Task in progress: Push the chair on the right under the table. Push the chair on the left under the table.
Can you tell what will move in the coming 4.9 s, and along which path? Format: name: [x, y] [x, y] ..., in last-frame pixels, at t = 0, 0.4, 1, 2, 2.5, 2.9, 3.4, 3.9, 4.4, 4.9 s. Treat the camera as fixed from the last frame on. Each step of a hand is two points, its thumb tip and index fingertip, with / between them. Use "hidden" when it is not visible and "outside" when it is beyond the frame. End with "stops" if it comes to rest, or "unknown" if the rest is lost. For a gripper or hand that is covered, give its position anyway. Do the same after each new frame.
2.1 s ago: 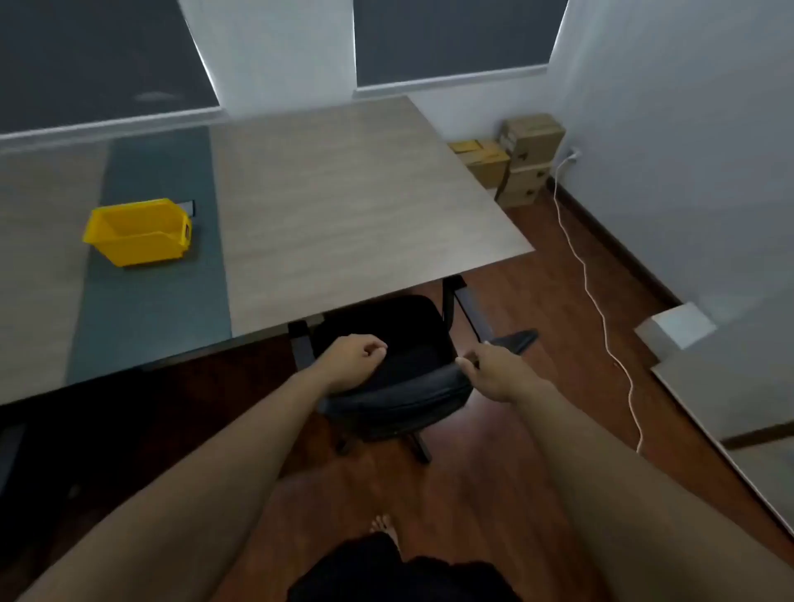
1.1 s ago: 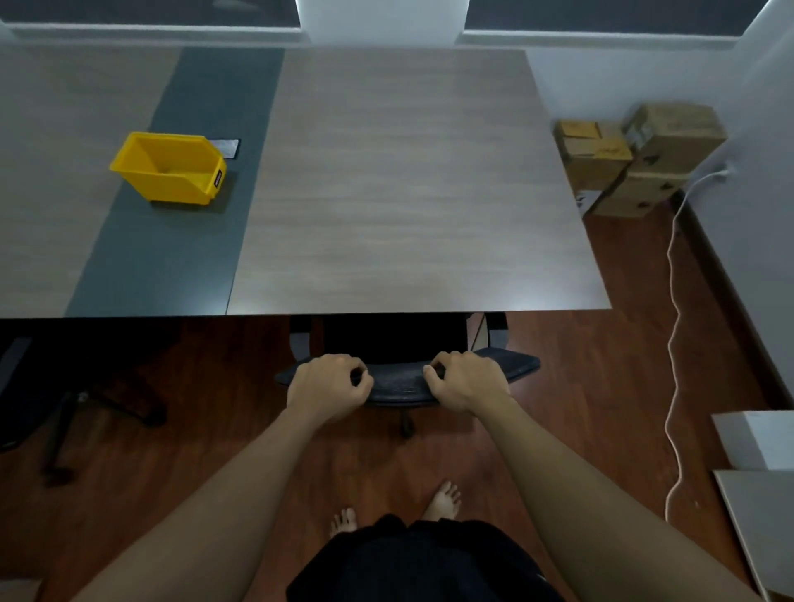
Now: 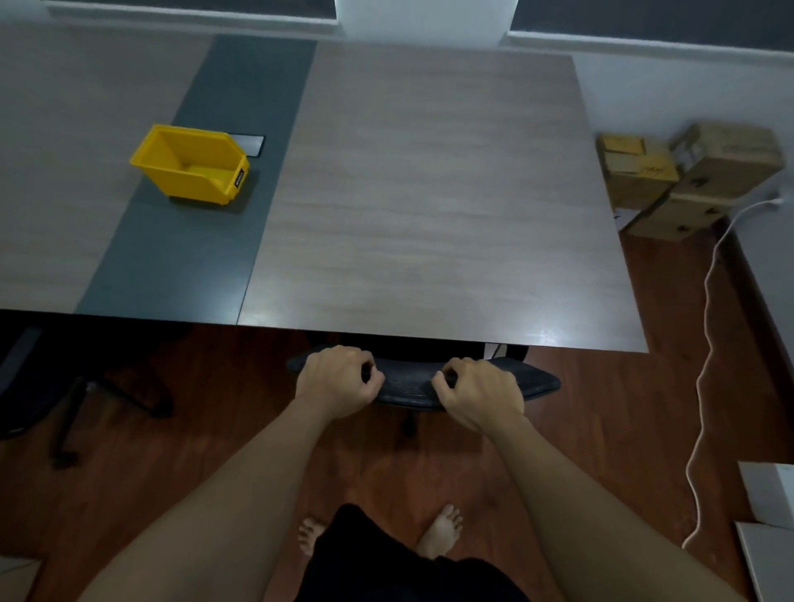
black mesh office chair: [409, 380] [267, 361] stops
black mesh office chair: [37, 372] [37, 372] [37, 372] [37, 372] [37, 372] outside outside outside outside outside
left hand: [377, 369]/[366, 375] [301, 356]/[297, 336] outside outside outside outside outside outside outside outside
right hand: [437, 371]/[448, 376] [342, 351]/[385, 337] [5, 407]/[112, 377] outside outside outside outside outside outside outside

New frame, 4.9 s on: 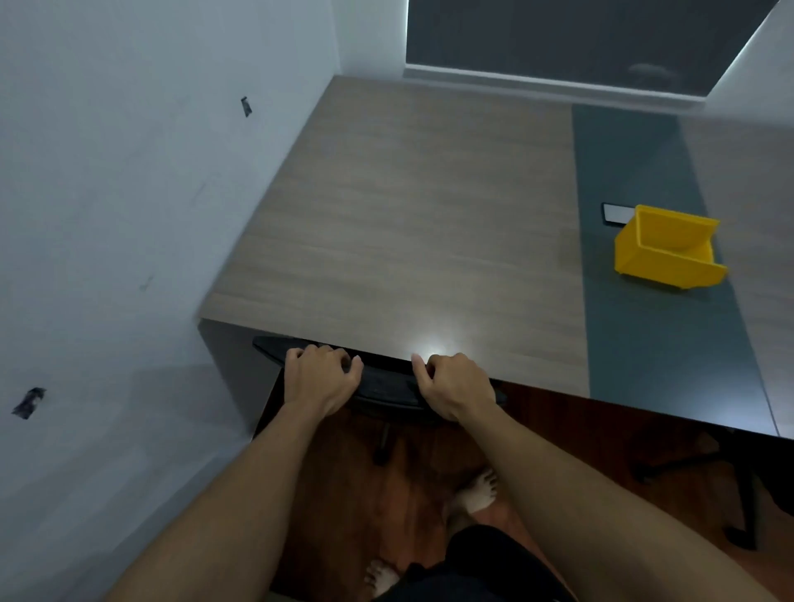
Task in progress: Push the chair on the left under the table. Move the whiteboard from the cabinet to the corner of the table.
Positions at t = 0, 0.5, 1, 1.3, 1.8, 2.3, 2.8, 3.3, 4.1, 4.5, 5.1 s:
black mesh office chair: [387, 387] [438, 388] stops
left hand: [357, 357]/[343, 370] [394, 376]/[383, 356] [522, 431]/[501, 399] [655, 503]/[613, 458] [791, 564]/[723, 506] outside [515, 594]/[471, 543] [656, 449]/[617, 412] [623, 371]/[614, 341] [615, 374]/[611, 339] [612, 358]/[609, 324]
right hand: [416, 356]/[436, 384] [459, 379]/[475, 370] [612, 453]/[614, 432] [784, 533]/[758, 501] outside outside/[668, 538] [639, 548]/[617, 493] [779, 443]/[766, 422] [693, 388]/[712, 361] [689, 386]/[709, 359] [683, 369]/[704, 343]

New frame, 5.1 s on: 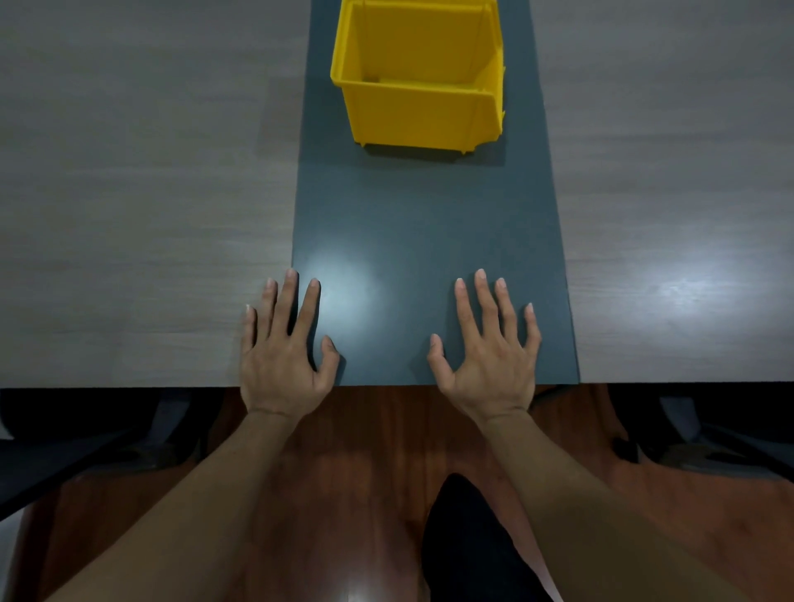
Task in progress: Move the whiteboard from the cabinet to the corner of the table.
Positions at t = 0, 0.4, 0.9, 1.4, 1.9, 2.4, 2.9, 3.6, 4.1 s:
left hand: [324, 339]/[307, 281] [324, 338]/[306, 279] [324, 333]/[303, 273] [327, 332]/[305, 274] [90, 503]/[97, 389] unknown
right hand: [440, 335]/[472, 280] [440, 333]/[471, 278] [442, 328]/[472, 274] [438, 330]/[466, 275] [331, 438]/[400, 324] unknown

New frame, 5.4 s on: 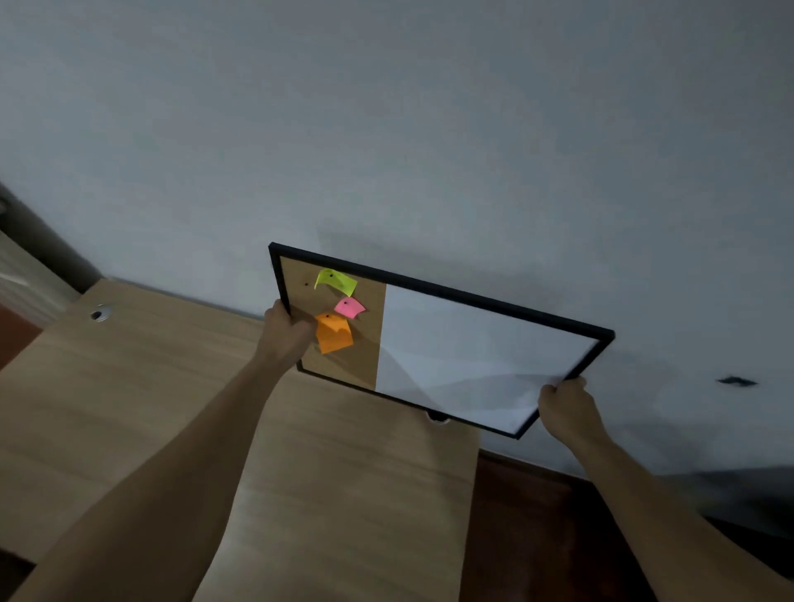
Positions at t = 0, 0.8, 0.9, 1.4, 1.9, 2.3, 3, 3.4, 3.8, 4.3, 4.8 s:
black-framed whiteboard with cork panel and sticky notes: [422, 348] outside outside outside outside outside outside outside outside outside outside
left hand: [310, 325]/[313, 319] [477, 494]/[482, 445] [534, 506]/[535, 458] outside outside [790, 418]/outside [766, 399]/[792, 405] outside outside outside outside
right hand: [554, 390]/[564, 391] outside outside outside outside outside outside outside outside outside outside

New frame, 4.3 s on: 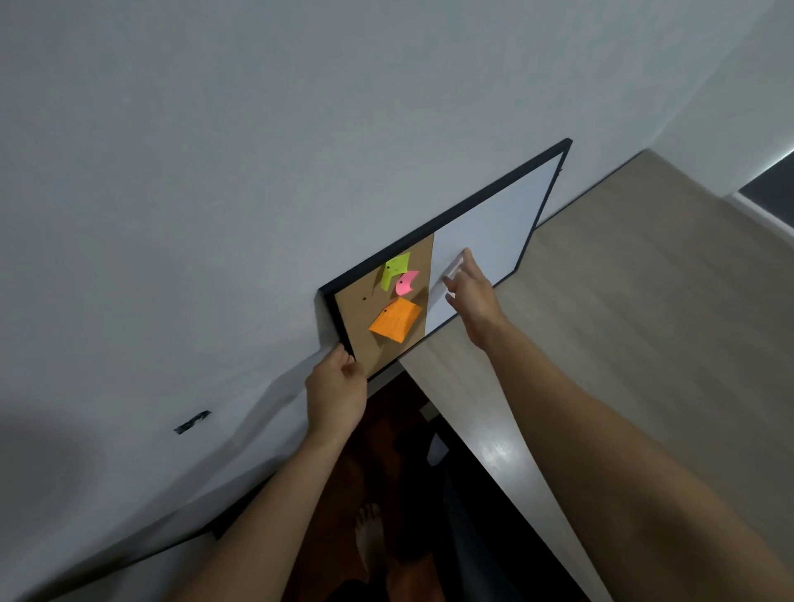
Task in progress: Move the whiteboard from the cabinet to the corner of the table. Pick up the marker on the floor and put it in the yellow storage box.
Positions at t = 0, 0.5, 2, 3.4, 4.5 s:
black-framed whiteboard with cork panel and sticky notes: [447, 267] [467, 249] [520, 303] hidden hidden
left hand: [351, 369]/[368, 358] [380, 364]/[374, 324] [596, 527]/[611, 521] outside unknown
right hand: [455, 284]/[460, 254] [474, 256]/[486, 232] [729, 574]/[715, 549] outside unknown

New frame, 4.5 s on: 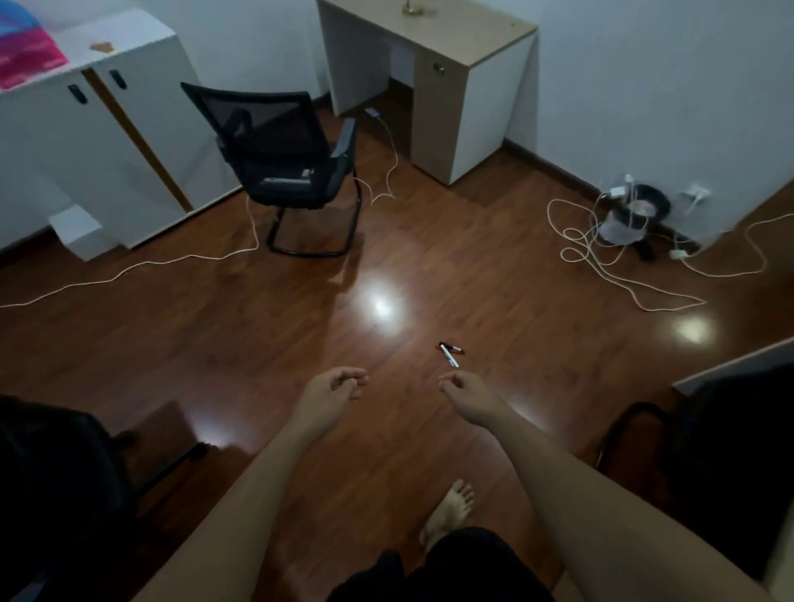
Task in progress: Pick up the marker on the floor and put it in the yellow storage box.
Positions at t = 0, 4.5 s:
white marker: [449, 356] [353, 389]
black-capped marker: [452, 348] [375, 298]
right hand: [442, 386]/[439, 388] [387, 296]/[385, 293]

